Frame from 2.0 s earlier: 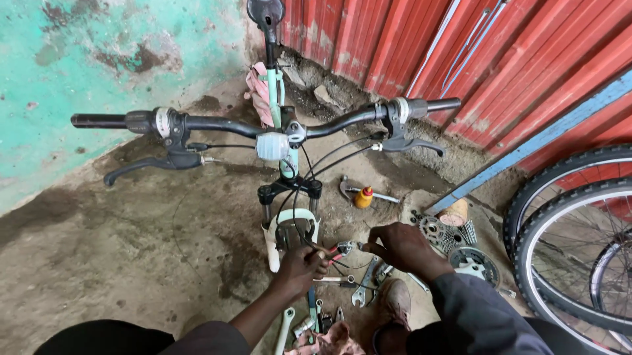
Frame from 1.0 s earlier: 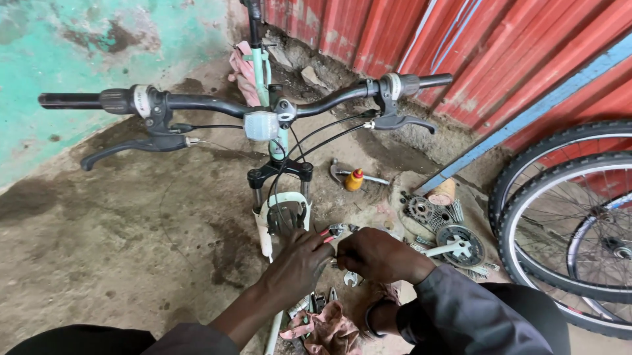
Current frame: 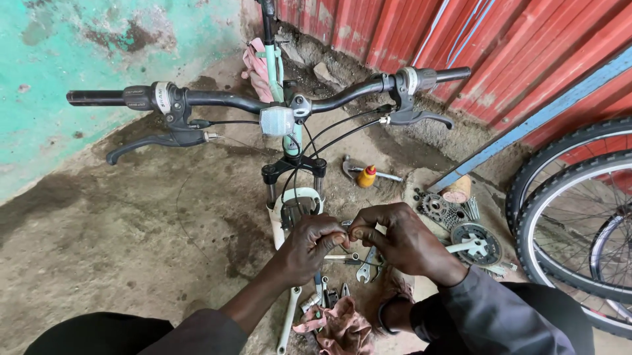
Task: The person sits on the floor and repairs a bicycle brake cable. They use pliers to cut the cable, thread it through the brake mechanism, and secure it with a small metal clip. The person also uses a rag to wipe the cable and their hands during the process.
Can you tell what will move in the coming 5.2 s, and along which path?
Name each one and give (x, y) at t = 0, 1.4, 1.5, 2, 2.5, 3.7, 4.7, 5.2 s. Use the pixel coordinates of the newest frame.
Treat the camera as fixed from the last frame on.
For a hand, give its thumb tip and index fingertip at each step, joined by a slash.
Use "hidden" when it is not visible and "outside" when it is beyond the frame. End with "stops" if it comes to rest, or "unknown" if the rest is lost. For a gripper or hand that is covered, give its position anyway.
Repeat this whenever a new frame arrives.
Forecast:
dirty pink rag: (341, 327) (341, 327) (341, 327) (341, 327) (341, 327) (283, 326) (270, 323) (263, 343)
thin steel brake cable: (349, 235) (453, 203) (467, 200) (378, 221) (369, 223) hidden hidden (329, 251)
left hand: (340, 242)/(336, 238) (294, 263)/(300, 251) (291, 262)/(304, 244) (345, 266)/(347, 265) (346, 282)/(344, 300) (276, 266)/(278, 266) (299, 286)/(297, 304) (307, 333)/(299, 345)
right hand: (357, 239)/(351, 241) (469, 207)/(466, 200) (481, 200)/(480, 196) (409, 173)/(389, 176) (405, 169)/(383, 170) (298, 308)/(296, 311) (292, 277)/(289, 263) (339, 234)/(341, 234)

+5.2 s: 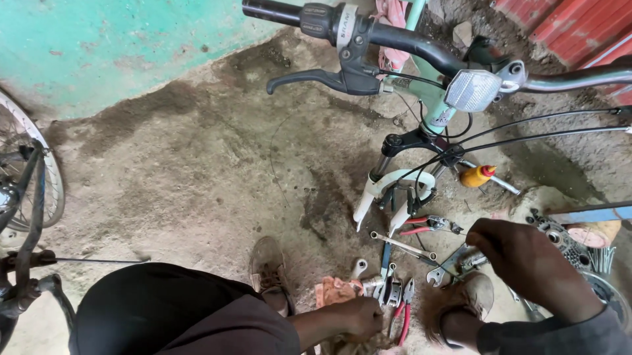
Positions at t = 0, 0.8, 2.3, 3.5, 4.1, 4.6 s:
dirty pink rag: (346, 320) (344, 264) (353, 331) (449, 224) (405, 275) (438, 320)
thin steel brake cable: (449, 256) (440, 227) hidden hidden hidden (447, 224)
left hand: (378, 322)/(366, 329) (320, 237)/(322, 233) (385, 303)/(385, 298) (404, 235)/(425, 231) (357, 217)/(362, 211) (395, 204)/(413, 200)
right hand: (472, 243)/(470, 243) (458, 257)/(459, 236) (440, 275)/(431, 270) (440, 219)/(424, 221) (434, 264)/(433, 234) (495, 248)/(487, 260)

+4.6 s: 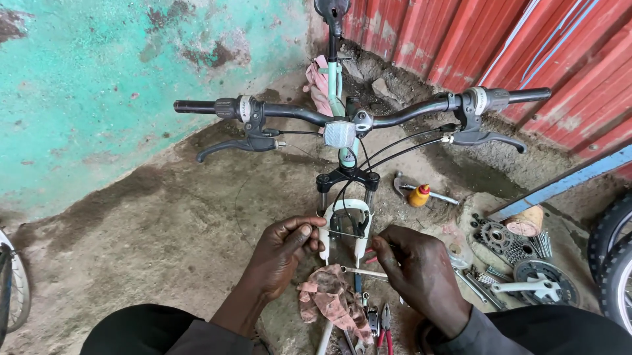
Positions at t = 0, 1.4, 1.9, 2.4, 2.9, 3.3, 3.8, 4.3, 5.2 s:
thin steel brake cable: (346, 235) (346, 257) (352, 263) (350, 258) (348, 256) (330, 248) (290, 235) (332, 256) (402, 291)
left hand: (307, 228)/(322, 222) (341, 261)/(341, 246) (349, 270)/(349, 262) (349, 261)/(346, 258) (343, 253)/(348, 249) (301, 221)/(302, 220) (78, 207)/(80, 207) (357, 292)/(354, 267) (369, 260)/(374, 264)
right hand: (377, 244)/(377, 255) (350, 272)/(348, 271) (349, 277)/(343, 269) (348, 272)/(344, 261) (343, 276)/(347, 259) (347, 279)/(349, 279) (412, 257)/(414, 262) (370, 280)/(375, 280) (405, 320)/(401, 318)

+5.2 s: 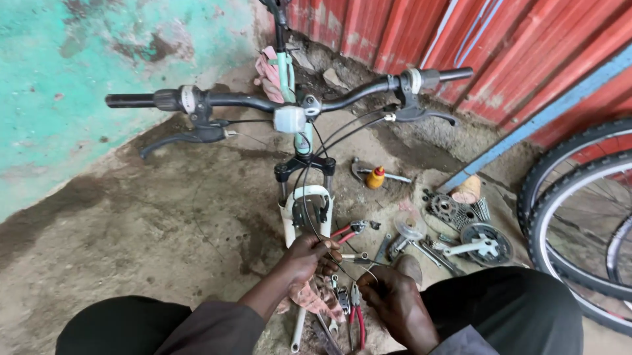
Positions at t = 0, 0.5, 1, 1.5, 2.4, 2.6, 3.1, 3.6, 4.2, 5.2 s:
thin steel brake cable: (363, 268) (370, 271) (359, 287) (357, 291) (352, 281) (349, 288) (354, 283) (354, 285) (352, 284) (361, 271)
left hand: (331, 245)/(337, 247) (334, 258)/(339, 255) (339, 261)/(344, 259) (341, 267)/(344, 261) (337, 261)/(327, 256) (329, 278)/(342, 279) (329, 271)/(339, 272) (315, 269)/(335, 268) (328, 278)/(340, 275) (342, 278)/(346, 274)
right hand: (367, 293)/(364, 292) (368, 297)/(366, 291) (362, 288)/(363, 282) (361, 290)/(363, 282) (356, 289)/(357, 301) (353, 295)/(361, 308) (359, 290)/(357, 302) (359, 295)/(360, 304) (361, 301)/(354, 300) (365, 290)/(361, 298)

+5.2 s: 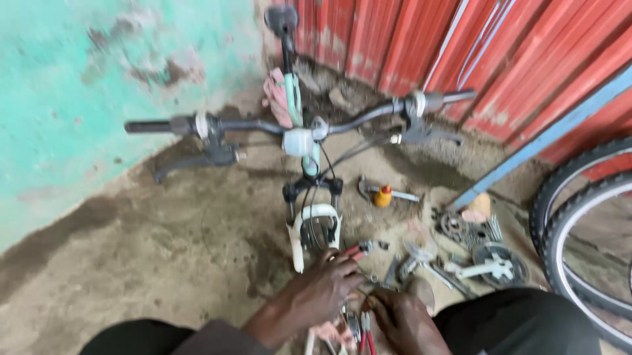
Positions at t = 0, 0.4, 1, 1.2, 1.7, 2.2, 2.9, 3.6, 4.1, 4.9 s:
dirty pink rag: (331, 333) (331, 333) (331, 333) (331, 333) (331, 333) (331, 333) (331, 333) (331, 333) (331, 333) (331, 246)
thin steel brake cable: (370, 284) (373, 239) hidden hidden hidden hidden hidden hidden hidden hidden
black brake cable housing: (316, 187) (326, 168) (342, 180) (342, 185) (344, 185) (346, 184) (344, 186) (345, 183) (350, 171) (354, 164)
left hand: (351, 292)/(355, 288) (336, 230)/(324, 229) (327, 197)/(338, 211) (324, 200)/(340, 210) (325, 201)/(339, 212) (323, 199)/(338, 207) (328, 197)/(341, 209) (334, 192)/(341, 197) (332, 190)/(339, 200) (335, 194)/(343, 192)
right hand: (374, 304)/(371, 313) (406, 242)/(402, 253) (362, 151)/(365, 141) (354, 167)/(348, 165) (339, 150)/(341, 142) (346, 178)/(343, 177) (343, 182)/(337, 182) (344, 167)/(341, 175) (364, 228)/(370, 232) (326, 253)/(327, 259)

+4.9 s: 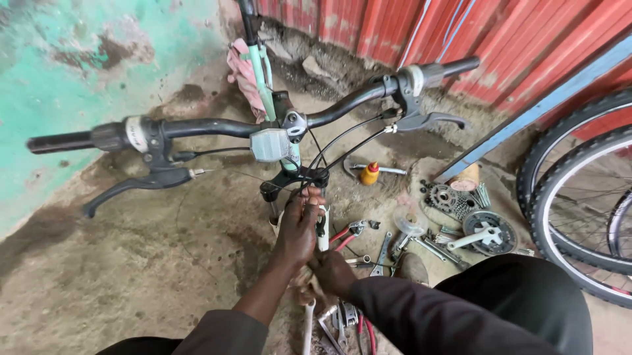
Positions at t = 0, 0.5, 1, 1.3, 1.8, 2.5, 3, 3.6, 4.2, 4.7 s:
dirty pink rag: (308, 286) (347, 254) (337, 194) (352, 197) (349, 190) (341, 197) (364, 183) (363, 187) (346, 178) (310, 230)
thin steel brake cable: hidden hidden hidden (339, 176) (321, 163) hidden hidden hidden hidden hidden
black brake cable housing: (331, 165) (334, 171) (330, 173) (337, 176) (326, 188) (317, 188) (321, 182) (322, 184) (324, 185) (308, 181)
left hand: (312, 203)/(320, 198) (311, 203)/(325, 198) (297, 209)/(313, 201) (310, 204)/(327, 203) (304, 216)/(324, 208) (304, 210)/(311, 210) (317, 203)/(320, 196) (314, 202)/(321, 197) (321, 194)/(305, 175) (316, 236)/(317, 232)
right hand: (307, 260)/(310, 266) (339, 218)/(329, 213) (320, 218)/(322, 219) (348, 180)/(356, 187) (323, 165)/(328, 152) (307, 159)/(304, 157) (297, 159)/(295, 157) (291, 158)/(292, 157) (309, 158)/(308, 160) (306, 202)/(301, 185)

